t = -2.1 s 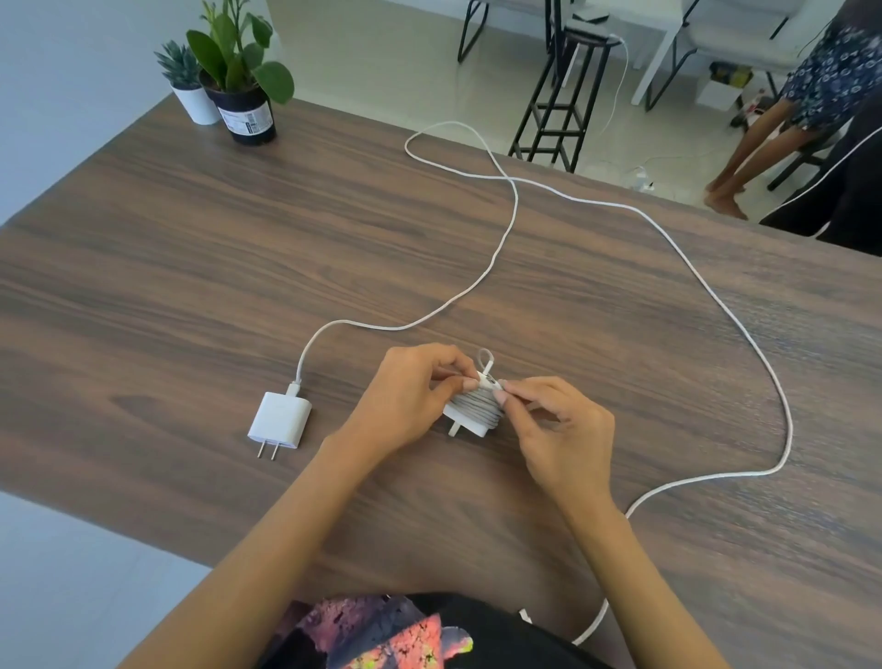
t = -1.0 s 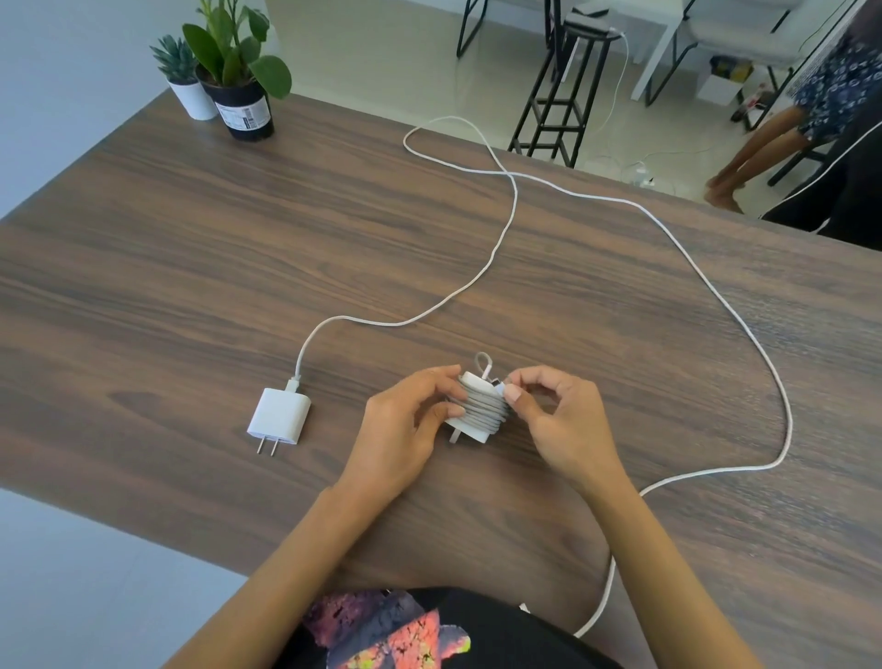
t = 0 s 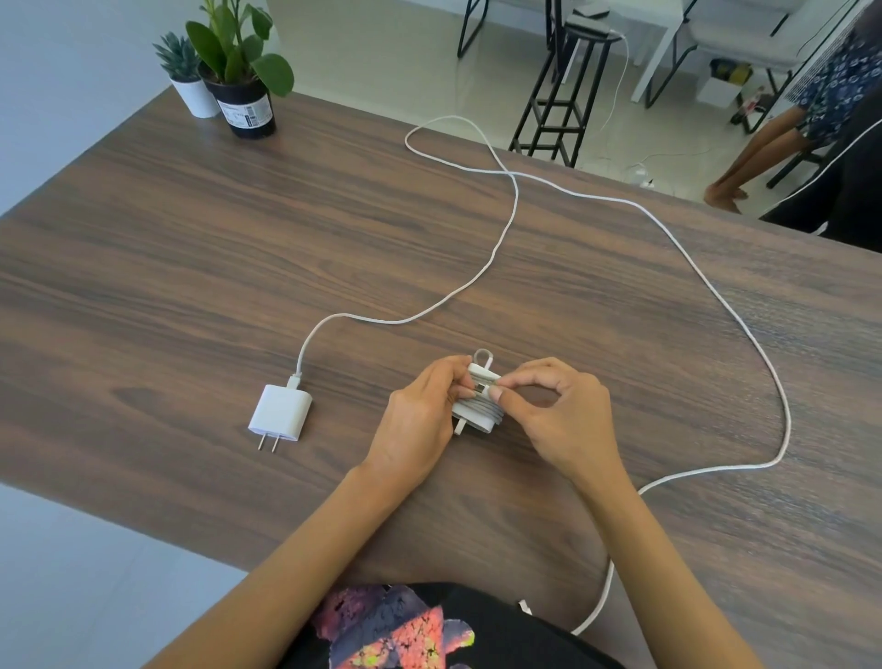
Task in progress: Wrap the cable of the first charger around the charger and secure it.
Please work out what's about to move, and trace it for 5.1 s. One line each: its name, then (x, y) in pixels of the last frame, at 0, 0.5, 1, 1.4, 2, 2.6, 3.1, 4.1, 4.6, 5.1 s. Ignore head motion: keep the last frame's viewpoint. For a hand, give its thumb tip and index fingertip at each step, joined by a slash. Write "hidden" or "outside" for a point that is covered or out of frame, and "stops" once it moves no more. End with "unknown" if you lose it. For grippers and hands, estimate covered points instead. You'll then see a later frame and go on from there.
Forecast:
white charger with thin grey-white cable: (477, 401) (476, 401) (473, 396) (470, 394) (470, 390) (465, 387) (469, 382) (475, 382) (479, 374) (478, 374)
left hand: (449, 390)/(473, 378) (451, 393)/(464, 381) (447, 392)/(452, 378) (450, 400)/(454, 377) (455, 400)/(462, 381) (458, 404)/(461, 382) (461, 403)/(464, 384) (472, 406)/(471, 378) (474, 391)/(476, 385) (463, 389)/(467, 386)
right hand: (491, 390)/(494, 389) (491, 401)/(482, 388) (491, 399)/(490, 385) (486, 401)/(486, 386) (482, 401)/(483, 384) (480, 397)/(479, 379) (479, 394)/(479, 376) (493, 401)/(491, 381) (493, 395)/(494, 377) (497, 394)/(499, 379)

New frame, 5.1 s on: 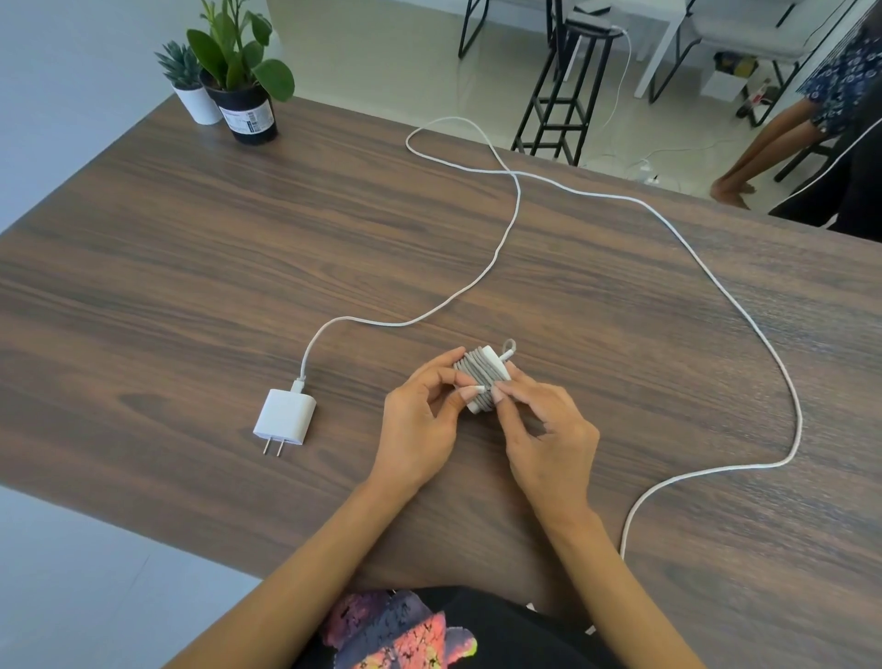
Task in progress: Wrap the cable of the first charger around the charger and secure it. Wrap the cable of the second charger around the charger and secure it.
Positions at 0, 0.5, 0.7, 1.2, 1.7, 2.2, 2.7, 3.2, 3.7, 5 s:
white charger with thin grey-white cable: (482, 375) (488, 376) (487, 377) (548, 364) (648, 320) (627, 310) stops
white charger with long white cable: (284, 417) (284, 417) (284, 417) (284, 417) (284, 417) (284, 417) (284, 417) (284, 417) (318, 378) (338, 304)
left hand: (467, 390)/(471, 388) (461, 385)/(468, 374) (441, 383)/(450, 348) (528, 389)/(530, 329) (631, 342)/(631, 290) (604, 331)/(608, 277) (466, 380)/(454, 321) (345, 434)/(266, 391) (327, 396)/(337, 345) (340, 333)/(330, 284)
right hand: (502, 395)/(503, 381) (514, 392)/(514, 372) (496, 414)/(520, 359) (564, 392)/(588, 338) (663, 349)/(685, 301) (640, 339)/(659, 289) (566, 361)/(577, 304) (424, 400)/(420, 347) (418, 388)/(428, 340) (506, 344)/(500, 334)

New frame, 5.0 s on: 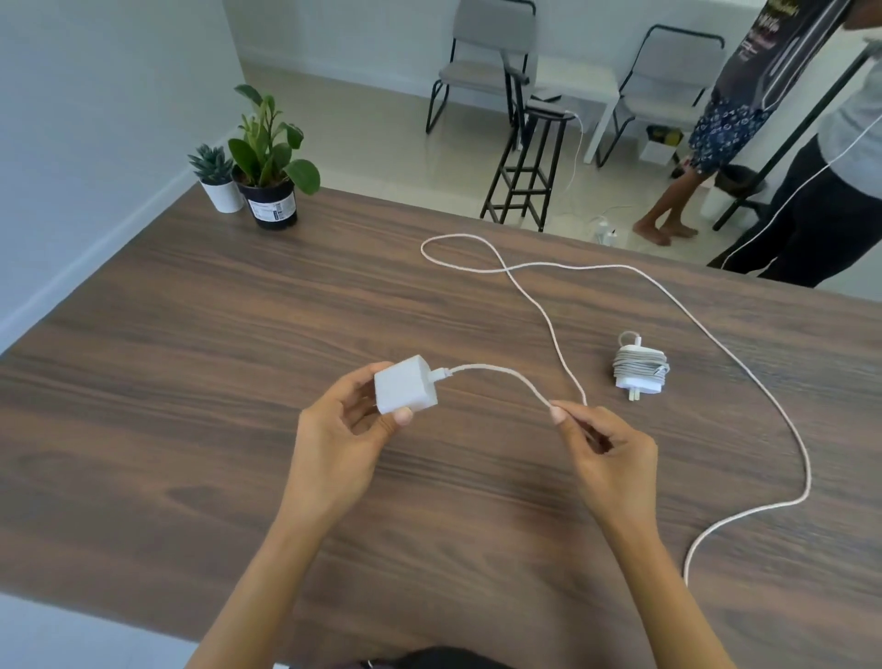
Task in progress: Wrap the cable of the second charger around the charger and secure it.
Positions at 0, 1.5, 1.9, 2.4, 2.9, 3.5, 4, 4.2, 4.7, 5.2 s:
white charger with long white cable: (405, 386) (477, 386) (464, 384) (502, 439) (490, 393) (475, 383) (515, 448) (517, 419) (467, 341) (488, 404)
left hand: (407, 412)/(395, 367) (476, 422)/(462, 368) (457, 412)/(456, 359) (483, 462)/(501, 409) (488, 434)/(477, 370) (464, 410)/(462, 358) (493, 478)/(510, 415) (507, 466)/(507, 388) (462, 375)/(445, 306) (465, 430)/(475, 370)
right hand: (554, 410)/(552, 402) (508, 432)/(504, 433) (519, 445)/(511, 448) (534, 384)/(524, 383) (523, 392)/(518, 391) (524, 437)/(515, 444) (524, 376)/(527, 383) (530, 378)/(528, 378) (492, 478)/(490, 476) (527, 409)/(520, 411)

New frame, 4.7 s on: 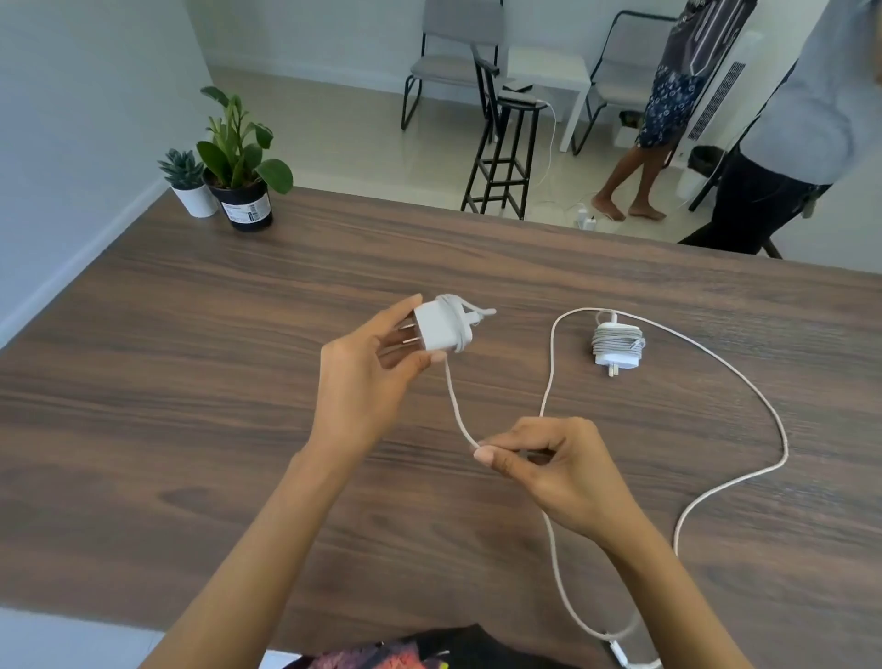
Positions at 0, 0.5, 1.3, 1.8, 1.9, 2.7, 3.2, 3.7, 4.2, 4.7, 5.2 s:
white charger with long white cable: (442, 324) (466, 384) (427, 306) (449, 360) (460, 384) (451, 336) (425, 295) (438, 327) (502, 419) (500, 407) (445, 321)
left hand: (440, 358)/(420, 292) (448, 412)/(453, 353) (435, 336)/(403, 285) (447, 393)/(436, 335) (458, 416)/(452, 355) (452, 370)/(432, 317) (428, 318)/(394, 275) (438, 353)/(416, 306) (481, 439)/(491, 383) (486, 436)/(489, 363) (441, 350)/(424, 296)
right hand: (475, 455)/(473, 453) (504, 385)/(497, 387) (478, 418)/(473, 422) (493, 387)/(485, 389) (494, 373)/(485, 374) (483, 389)/(477, 408) (494, 389)/(490, 404) (495, 417)/(488, 431) (527, 340)/(516, 358) (498, 366)/(494, 366) (457, 402)/(447, 402)

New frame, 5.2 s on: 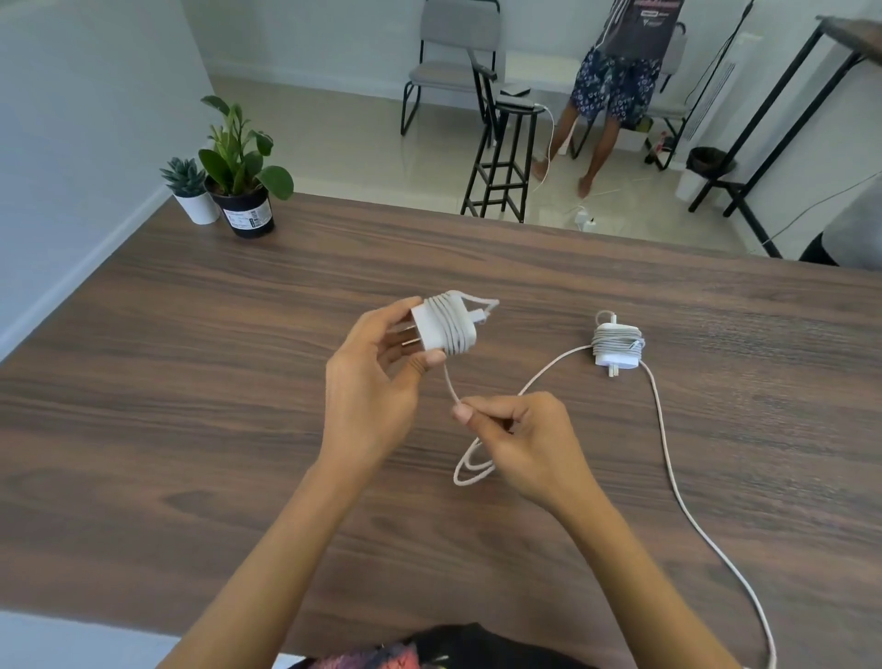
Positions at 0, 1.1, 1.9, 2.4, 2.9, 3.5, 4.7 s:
white charger with long white cable: (444, 323) (394, 304) (318, 298) (354, 327) (361, 294) (445, 306) (442, 336)
left hand: (440, 351)/(422, 298) (393, 325)/(372, 295) (320, 315)/(295, 291) (344, 346)/(332, 312) (350, 315)/(338, 275) (432, 331)/(427, 285) (439, 363)/(422, 314)
right hand: (457, 403)/(447, 403) (537, 394)/(521, 412) (562, 398)/(552, 408) (612, 437)/(608, 438) (598, 453)/(594, 460) (548, 456)/(543, 443) (477, 429)/(473, 436)

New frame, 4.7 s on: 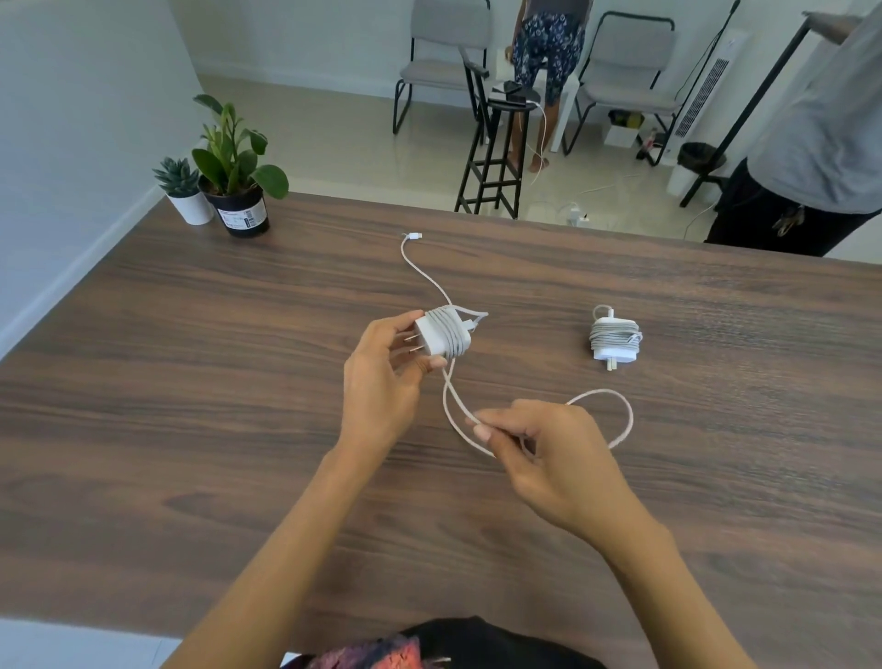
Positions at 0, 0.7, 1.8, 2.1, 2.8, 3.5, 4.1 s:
white charger with long white cable: (442, 332) (512, 422) (497, 388) (498, 381) (454, 328) (510, 371) (455, 289)
left hand: (439, 359)/(423, 311) (489, 446)/(500, 379) (473, 410)/(483, 356) (479, 407)/(479, 347) (435, 353)/(433, 303) (493, 395)/(492, 336) (442, 313)/(428, 270)
right hand: (480, 424)/(476, 431) (498, 344)/(506, 340) (522, 345)/(516, 352) (510, 331)/(505, 325) (502, 387)/(493, 390) (521, 323)/(520, 309) (497, 387)/(490, 380)

